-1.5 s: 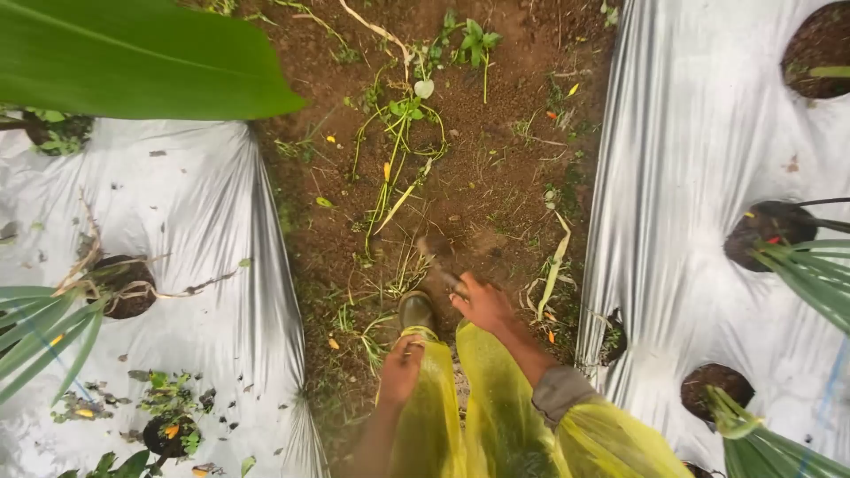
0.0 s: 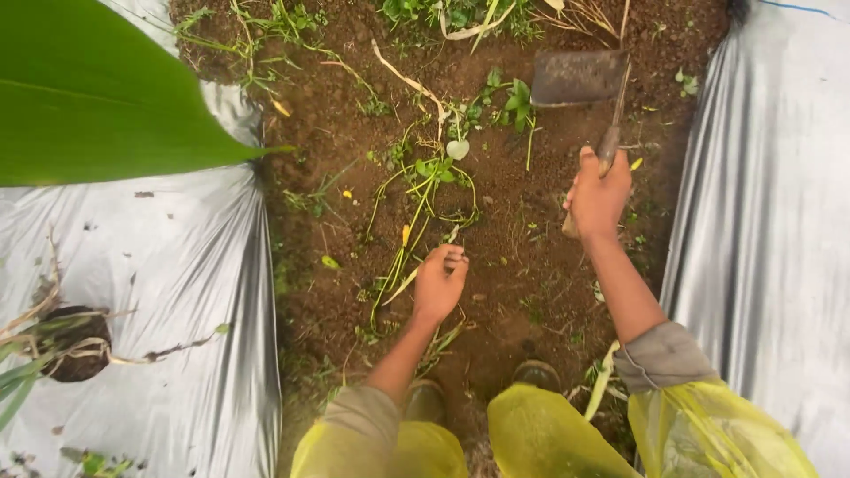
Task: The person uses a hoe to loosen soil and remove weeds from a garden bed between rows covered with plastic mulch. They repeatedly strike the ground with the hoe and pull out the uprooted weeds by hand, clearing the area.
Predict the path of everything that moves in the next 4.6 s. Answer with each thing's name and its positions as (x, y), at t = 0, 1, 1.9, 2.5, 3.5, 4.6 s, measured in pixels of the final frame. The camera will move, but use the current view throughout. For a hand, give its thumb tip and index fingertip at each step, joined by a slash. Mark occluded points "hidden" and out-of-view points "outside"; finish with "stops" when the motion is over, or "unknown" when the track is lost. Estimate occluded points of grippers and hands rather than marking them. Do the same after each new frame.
hand hoe with wooden handle: (604, 90) (518, 96) (460, 62) (458, 48) (403, 104) (418, 119)
long-stemmed green weed: (428, 189) (428, 189) (428, 233) stops
curved dry leaf strip: (420, 88) (420, 88) (420, 88) (420, 88) (434, 107) (440, 112)
left hand: (460, 260)/(461, 252) (429, 236)/(413, 213) (399, 253)/(416, 239) (399, 248)/(413, 237) (404, 251)/(417, 238) (393, 229)/(394, 217)
right hand: (589, 151)/(583, 163) (513, 154)/(510, 159) (471, 134)/(471, 132) (462, 121)/(460, 119) (433, 157)/(434, 154) (449, 180)/(451, 169)

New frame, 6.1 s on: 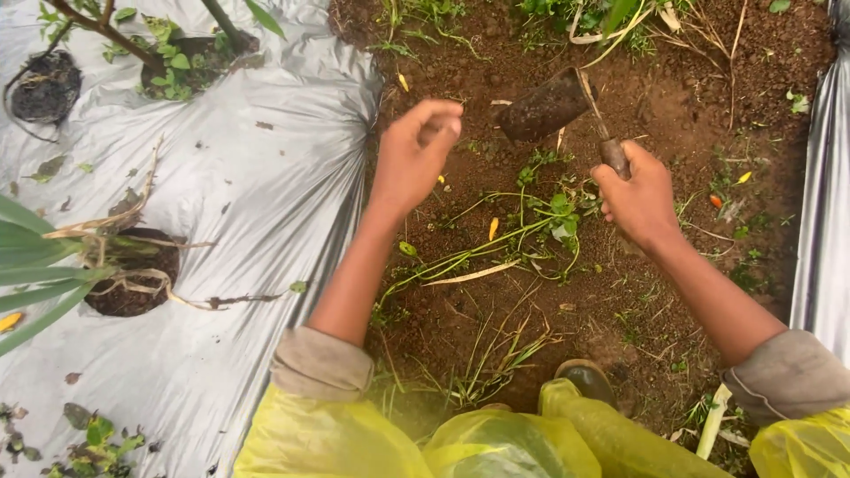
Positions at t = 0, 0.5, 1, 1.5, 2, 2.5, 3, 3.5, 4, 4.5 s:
hand hoe with wooden handle: (571, 106) (543, 72) (509, 73) (521, 68) (526, 83) (505, 69) (447, 86) (441, 106) (431, 137) (455, 124)
left hand: (453, 126)/(461, 107) (467, 215)/(472, 207) (460, 204)/(463, 196) (447, 183)/(440, 152) (439, 186)/(429, 167) (399, 166)/(393, 161) (388, 198)/(385, 190) (392, 196)/(393, 191) (400, 200)/(399, 195) (412, 209)/(414, 208)
right hand: (601, 176)/(600, 176) (558, 131)/(555, 135) (522, 121)/(518, 124) (534, 123)/(531, 125) (537, 132)/(533, 133) (524, 137)/(523, 137) (464, 152)/(464, 152) (443, 173)/(445, 173) (433, 191)/(438, 192) (455, 178)/(458, 178)

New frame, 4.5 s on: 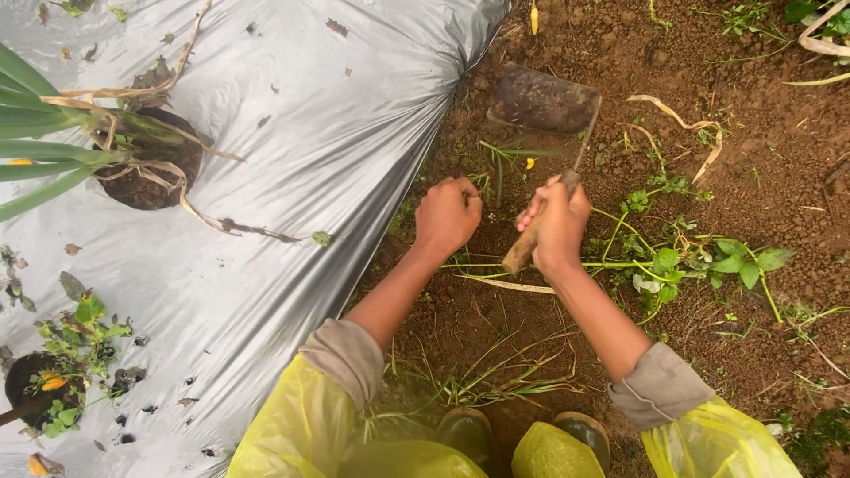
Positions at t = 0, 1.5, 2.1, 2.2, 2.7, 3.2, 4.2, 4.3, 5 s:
hand hoe with wooden handle: (571, 117) (539, 138) (573, 121) (549, 134) (541, 162) (740, 125) (704, 204) (704, 214) (730, 283)
long-stemmed green weed: (604, 264) (604, 264) (604, 264) (604, 264) (604, 264) (604, 264) (604, 264) (604, 264) (640, 297)
left hand: (471, 197)/(475, 194) (476, 185)/(480, 181) (475, 196)/(479, 196) (476, 198)/(480, 196) (478, 197)/(482, 195) (488, 210)/(488, 212) (597, 275)/(576, 210) (601, 306)/(583, 221) (614, 294)/(631, 223)
right hand: (539, 186)/(544, 187) (529, 204)/(530, 213) (544, 197)/(546, 206) (531, 205)/(530, 210) (536, 226)/(538, 232) (699, 214)/(698, 212) (720, 260)/(700, 263) (718, 272)/(700, 273) (743, 345)/(723, 341)

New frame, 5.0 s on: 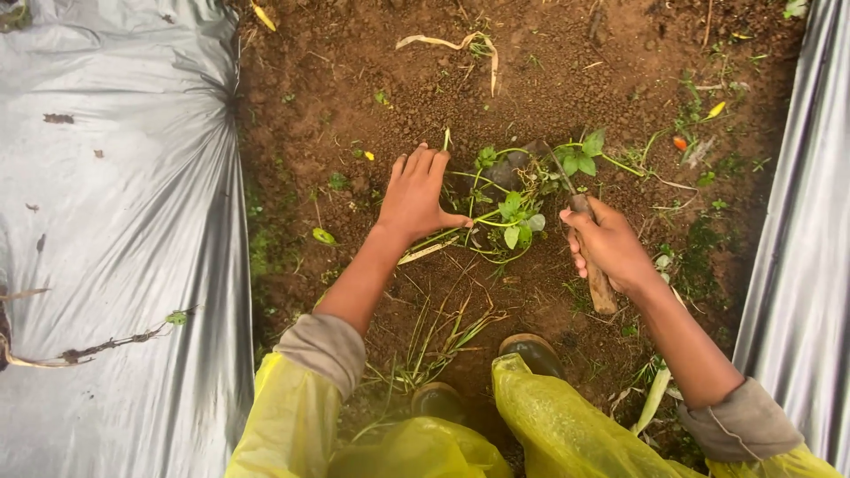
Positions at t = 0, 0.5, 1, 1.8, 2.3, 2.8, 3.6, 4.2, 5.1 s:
hand hoe with wooden handle: (539, 167) (611, 121) (699, 99) (695, 114) (693, 108) (728, 59) outside (668, 39) (710, 77)
long-stemmed green weed: (489, 215) (485, 219) (465, 179) (451, 7) outside outside stops
left hand: (468, 224)/(448, 156) (476, 226)/(461, 199) (458, 197)/(450, 188) (553, 11)/outside (561, 6)/outside (513, 76)/(521, 73) (476, 161)/(475, 153) (502, 191)/(485, 160) (546, 189)/(533, 170)
right hand: (570, 214)/(562, 218) (617, 199)/(611, 199) (676, 175)/(676, 169) (699, 167)/(682, 171) (692, 166)/(678, 169) (711, 165)/(700, 156) outside (664, 101)/(664, 97) (712, 125)/(698, 133)

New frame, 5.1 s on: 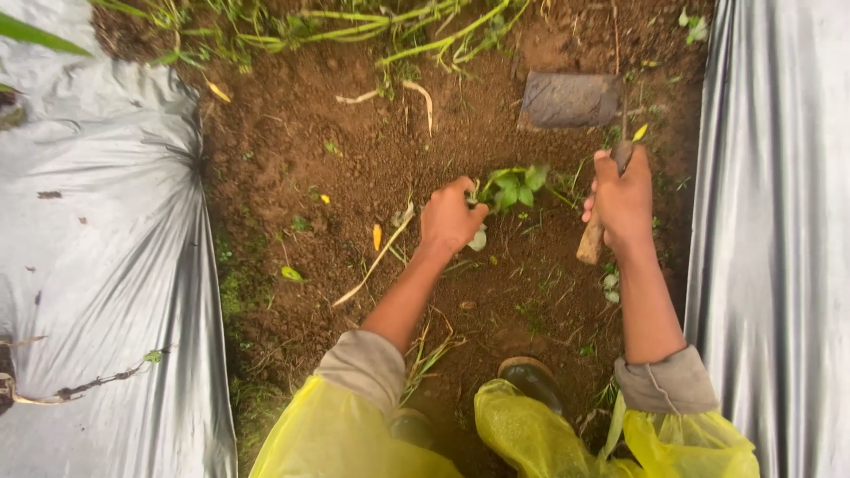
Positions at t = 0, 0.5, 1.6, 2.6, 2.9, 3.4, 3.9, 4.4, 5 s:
hand hoe with wooden handle: (599, 112) (614, 105) (706, 114) (712, 107) (663, 117) (647, 124) (635, 144) (636, 154) (652, 147)
broad-leaved weed sprig: (513, 186) (538, 148) hidden hidden hidden hidden hidden hidden hidden
left hand: (485, 217)/(475, 200) (487, 163)/(470, 157) (565, 211)/(595, 179) (502, 147)/(504, 149) (502, 184)/(501, 178) (507, 197)/(507, 188) (506, 199)/(506, 191) stops
right hand: (606, 154)/(599, 161) (622, 150)/(612, 157) (684, 175)/(684, 173) (687, 172)/(680, 169) (656, 169)/(637, 179) (644, 177)/(629, 183) (633, 197)/(623, 202) (634, 208)/(620, 210) (650, 199)/(635, 203)

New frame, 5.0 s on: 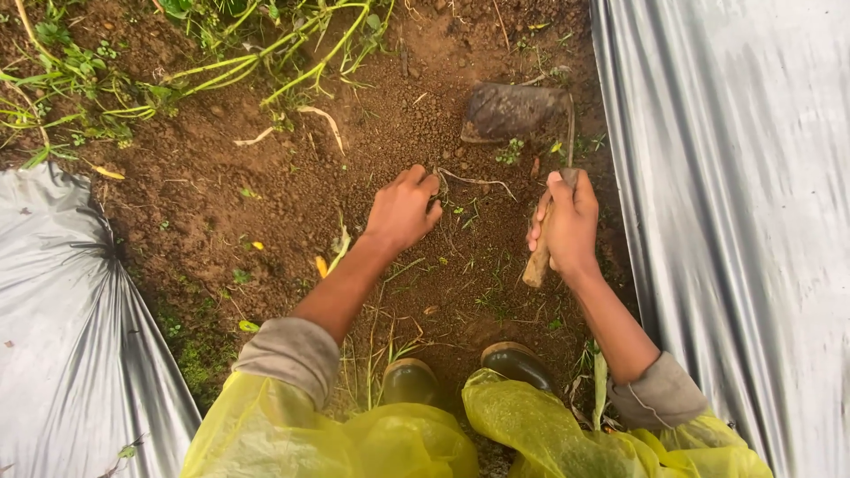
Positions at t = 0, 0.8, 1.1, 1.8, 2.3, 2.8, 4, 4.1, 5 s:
hand hoe with wooden handle: (545, 123) (563, 92) (574, 72) (565, 59) (566, 61) (563, 69) (515, 93) (537, 91) (490, 134)
small grassy weed with roots: (509, 153) (509, 153) (509, 153) (509, 153) (509, 153) (509, 153) (441, 155) (435, 156) hidden
left hand: (433, 206)/(430, 197) (486, 179)/(481, 150) (509, 153)/(515, 138) (543, 164)/(553, 162) (520, 148)/(523, 148) (448, 96)/(447, 108) (433, 185)/(431, 190) (436, 178)/(433, 186) (386, 206)/(382, 191)
right hand: (556, 177)/(544, 183) (566, 152)/(556, 150) (586, 115)/(579, 120) (583, 80)/(586, 94) (593, 87)/(583, 94) (586, 101)/(576, 110) (532, 153)/(528, 157) (549, 153)/(546, 159) (507, 189)/(504, 196)

